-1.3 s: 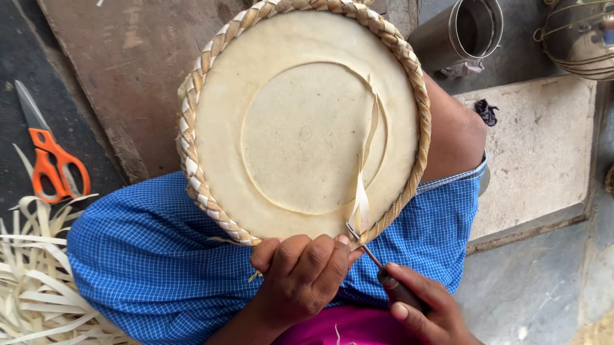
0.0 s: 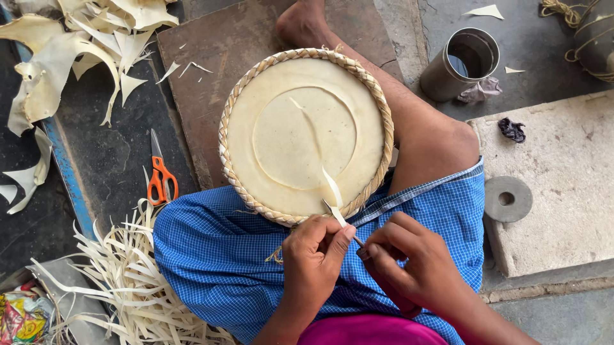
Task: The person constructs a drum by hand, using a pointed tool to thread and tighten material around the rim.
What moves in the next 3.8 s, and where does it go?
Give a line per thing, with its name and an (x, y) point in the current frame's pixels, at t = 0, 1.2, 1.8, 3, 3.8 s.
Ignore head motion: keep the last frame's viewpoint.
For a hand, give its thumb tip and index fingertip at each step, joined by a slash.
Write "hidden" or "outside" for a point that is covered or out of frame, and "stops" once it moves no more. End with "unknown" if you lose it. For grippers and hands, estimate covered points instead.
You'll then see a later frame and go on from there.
awl with dark wooden handle: (376, 264) (359, 262) (359, 263) (392, 311) (402, 304)
cream hide lacing strip: (328, 178) (319, 175) (319, 174) (313, 178) (323, 180)
left hand: (351, 227)/(342, 236) (316, 200)/(306, 202) (316, 203)/(306, 209) (316, 226)/(313, 221) (332, 232)/(315, 223)
right hand: (369, 250)/(368, 243) (353, 279)/(346, 245) (354, 281)/(345, 246) (399, 318)/(396, 300) (351, 243)/(347, 259)

